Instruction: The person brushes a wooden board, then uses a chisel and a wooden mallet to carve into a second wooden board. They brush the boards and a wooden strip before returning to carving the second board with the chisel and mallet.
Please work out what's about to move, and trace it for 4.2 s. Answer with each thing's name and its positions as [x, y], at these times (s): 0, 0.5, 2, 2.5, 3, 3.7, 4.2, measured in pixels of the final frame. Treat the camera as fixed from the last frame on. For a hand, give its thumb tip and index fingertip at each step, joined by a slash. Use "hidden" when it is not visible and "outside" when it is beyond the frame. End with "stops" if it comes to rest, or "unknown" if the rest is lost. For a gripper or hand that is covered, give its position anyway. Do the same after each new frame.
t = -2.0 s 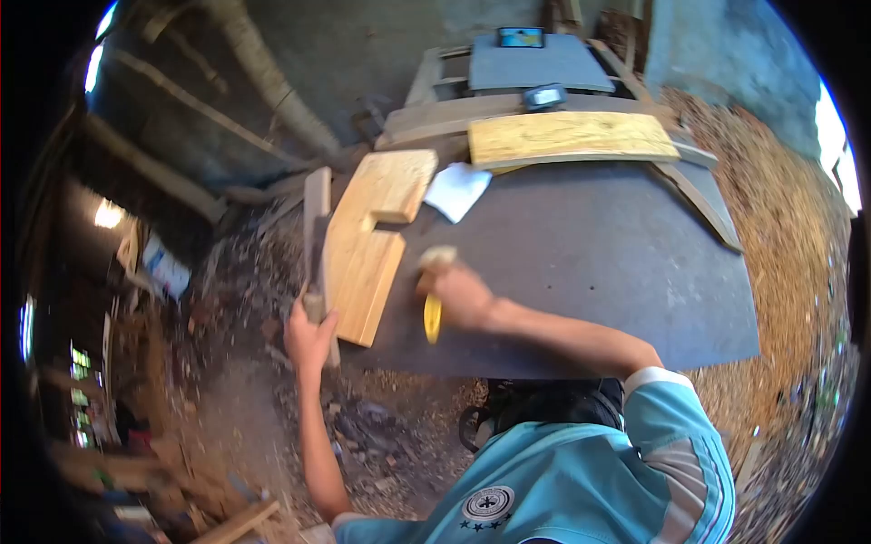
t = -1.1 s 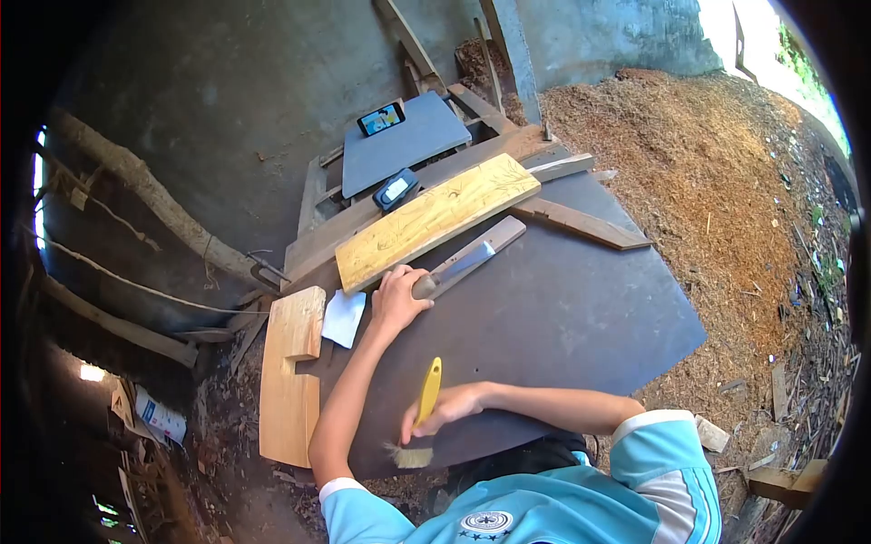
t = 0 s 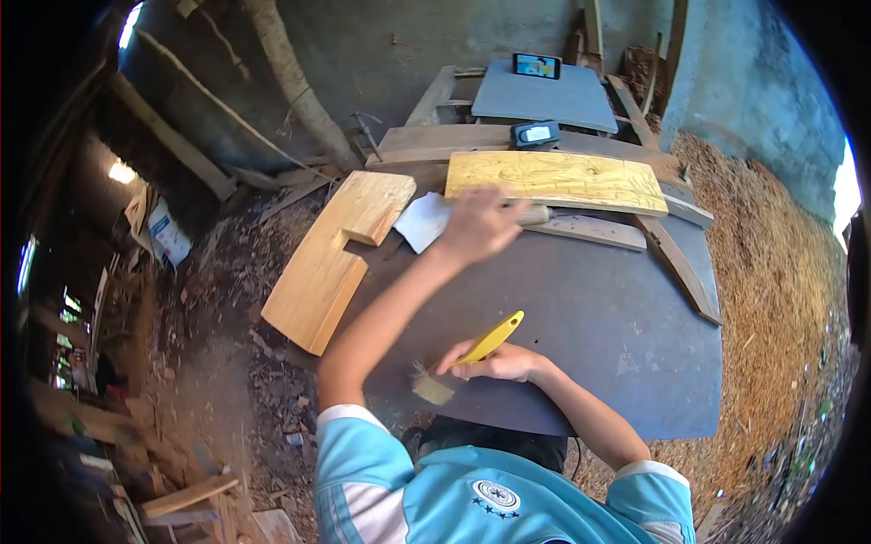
yellow-handled paintbrush: [472, 356] [413, 358] [758, 441] [733, 408] [640, 292] [606, 295] [606, 295]
wooden-handled chisel: [520, 216] [514, 214] [514, 214] [514, 214] [514, 214] [472, 174] [485, 231]
flat dark wooden mallet bar: [578, 228] [578, 228] [578, 228] [578, 228] [578, 228] [566, 226] [566, 252]
notched wooden board: [333, 249] [334, 250] [342, 228] [545, 318] [534, 319] stops
left hand: [514, 228]/[523, 205] [343, 247]/[307, 231] [336, 245]/[327, 194] [535, 337]/[558, 270] [526, 239]/[523, 197] [441, 156]/[416, 127] [440, 189]/[492, 165]
right hand: [454, 374]/[438, 372] [451, 363]/[441, 361] [760, 423]/[761, 410] [690, 351]/[699, 327] [604, 276]/[598, 255] [619, 249]/[625, 232] [577, 325]/[597, 298]

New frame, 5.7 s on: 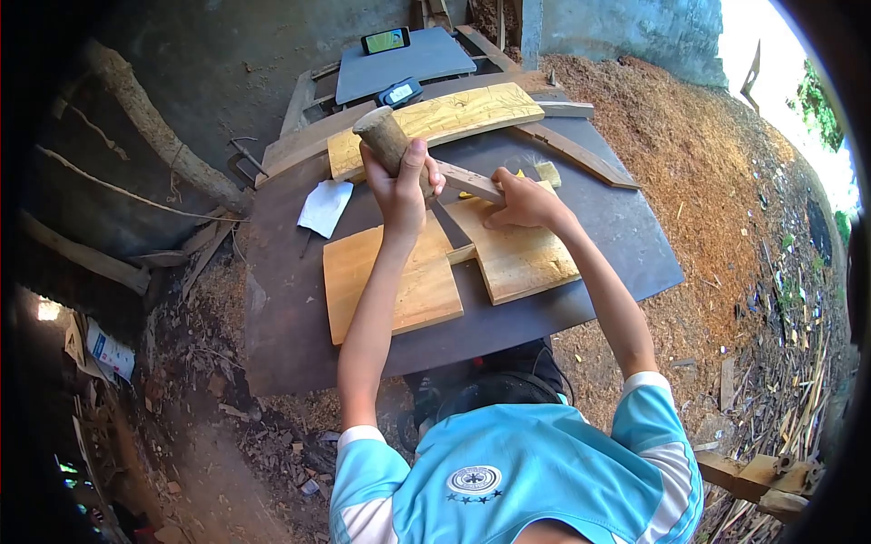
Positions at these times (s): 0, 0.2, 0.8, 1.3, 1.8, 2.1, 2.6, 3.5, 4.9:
wooden-handled chisel: [408, 166] [406, 168] [388, 172] [402, 153] [378, 182] [388, 173] [394, 163] [415, 148] [429, 161]
flat dark wooden mallet bar: [474, 184] [473, 183] [534, 186] [537, 164] [532, 167] [531, 169] [534, 170] [501, 107] [706, 44]
left hand: [419, 141]/[405, 140] [416, 140]/[401, 140] [410, 150]/[383, 150] [428, 130]/[404, 127] [388, 153]/[368, 142] [404, 148]/[383, 133] [414, 140]/[393, 125] [440, 130]/[418, 123] [456, 149]/[434, 139]
right hand: [489, 225]/[495, 184] [489, 225]/[495, 183] [558, 242]/[583, 230] [541, 216]/[555, 200] [541, 219]/[558, 205] [541, 219]/[558, 208] [543, 218]/[558, 206] [494, 94]/[447, 28] outside

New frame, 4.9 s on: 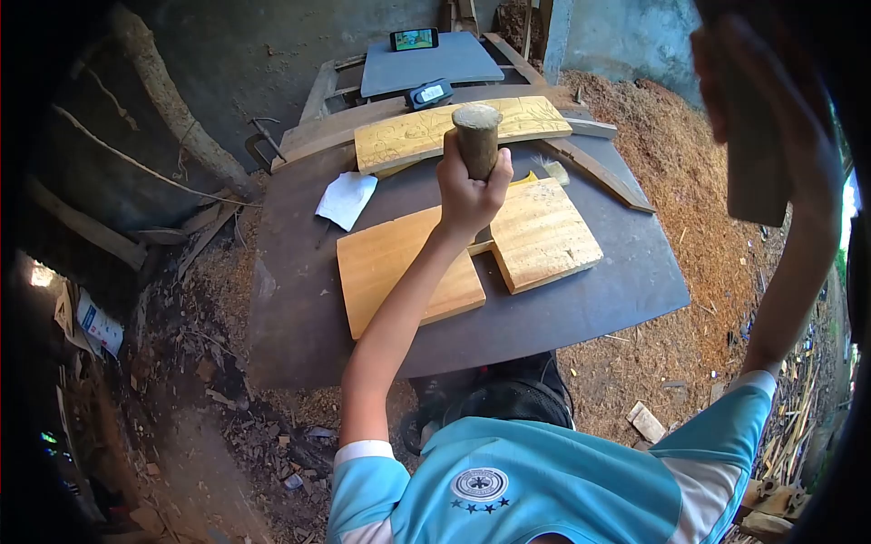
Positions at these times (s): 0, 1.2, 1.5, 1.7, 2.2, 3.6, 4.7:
wooden-handled chisel: [478, 163] [407, 184] [437, 176] [442, 173] [446, 182] [490, 173] [483, 170]
flat dark wooden mallet bar: [755, 102] [544, 193] [542, 194] [541, 196] [541, 199] [708, 135] [536, 126]
left hand: [504, 156]/[483, 143] [412, 163]/[389, 141] [453, 163]/[435, 141] [463, 166]/[445, 140] [473, 171]/[454, 151] [523, 185]/[509, 150] [524, 172]/[518, 130]
right hand: [722, 39]/[700, 4] [546, 218]/[555, 176] [544, 220]/[552, 175] [543, 221]/[550, 175] [542, 221]/[548, 178] [703, 105]/[699, 75] [616, 195]/[568, 107]

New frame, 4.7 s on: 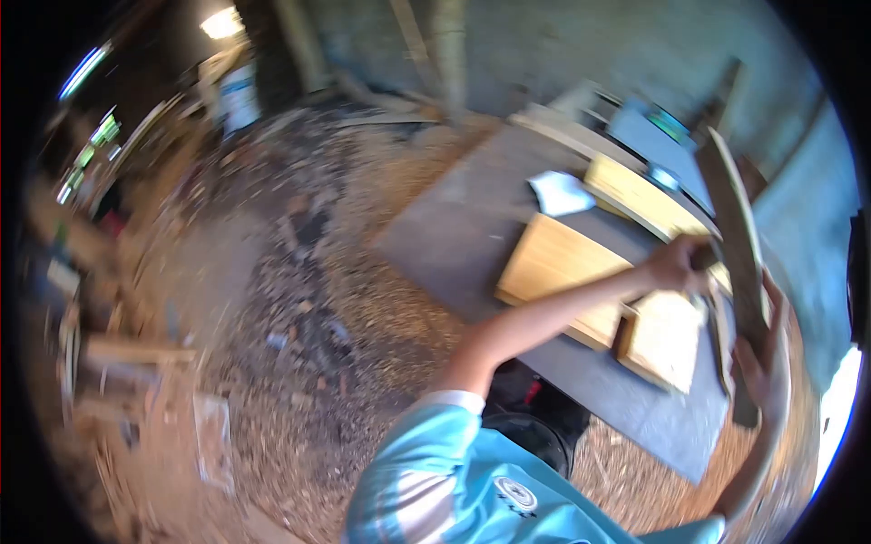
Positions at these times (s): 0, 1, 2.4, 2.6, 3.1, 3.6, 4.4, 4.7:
flat dark wooden mallet bar: [742, 265] hidden hidden hidden [799, 282] hidden [827, 310] [692, 308]

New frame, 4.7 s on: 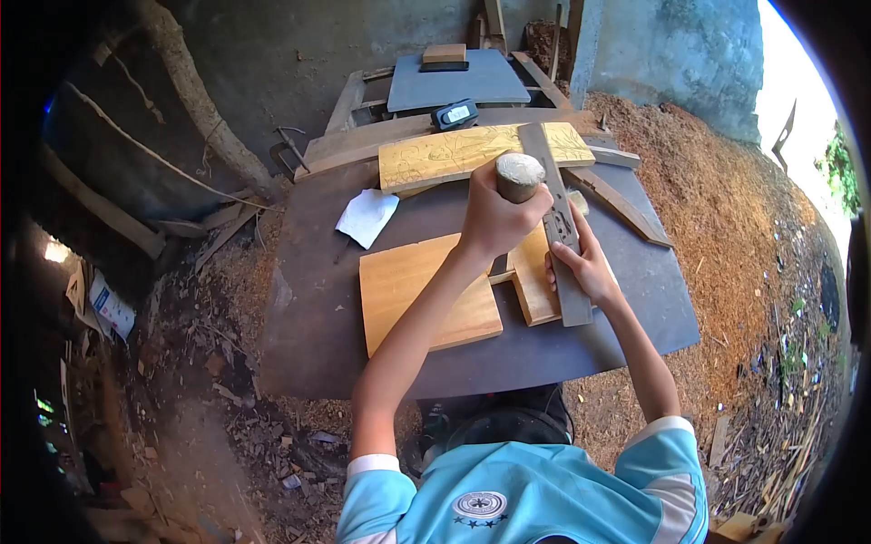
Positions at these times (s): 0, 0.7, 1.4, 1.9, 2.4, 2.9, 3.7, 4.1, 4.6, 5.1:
wooden-handled chisel: [514, 199] [410, 251] [452, 240] [487, 209] [492, 202] [507, 200] [525, 196] stops
flat dark wooden mallet bar: [558, 222] [560, 217] [566, 222] [559, 225] [561, 184] [552, 193] [791, 142] [796, 141] [811, 159] [821, 166]
left hand: [542, 190]/[536, 186] [362, 218]/[349, 218] [434, 205]/[417, 196] [513, 191]/[506, 183] [529, 187]/[521, 198] [542, 190]/[536, 188] [554, 186]/[550, 184] stops
right hand: [557, 244]/[567, 199] [560, 241]/[570, 202] [562, 242]/[573, 202] [557, 245]/[567, 200] [603, 197]/[579, 140] [596, 224]/[570, 146] [761, 71]/[742, 21] unknown

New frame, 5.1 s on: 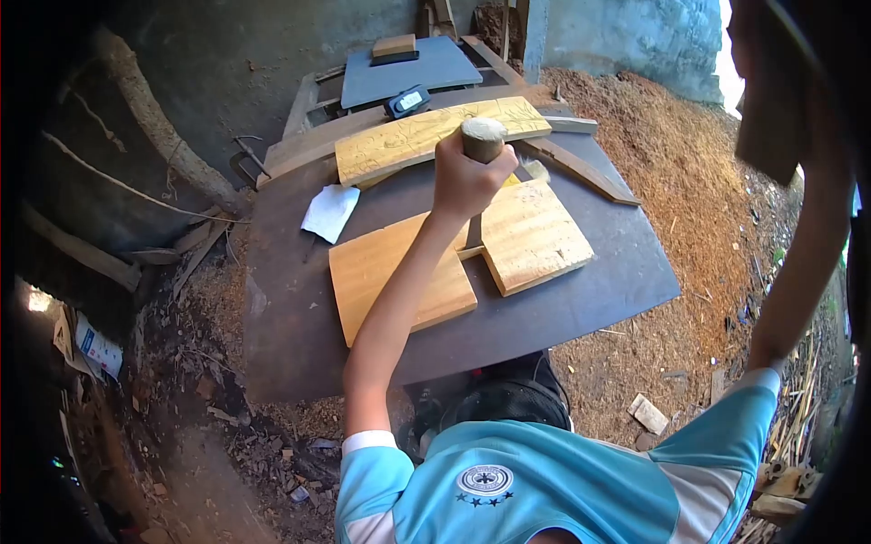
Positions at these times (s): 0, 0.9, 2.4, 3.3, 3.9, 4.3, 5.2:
wooden-handled chisel: [479, 165] [480, 166] [423, 197] [446, 240] [442, 245] [443, 197] [465, 177]
flat dark wooden mallet bar: [773, 88] [568, 130] [524, 164] stops
left hand: [508, 153]/[501, 151] [507, 155]/[500, 152] [482, 224]/[466, 202] [470, 272]/[478, 264] [460, 277]/[472, 271] [469, 229]/[473, 214] [464, 145]/[443, 119]
right hand: [726, 39]/outside [571, 161]/[562, 117] [517, 173]/[518, 170] stops

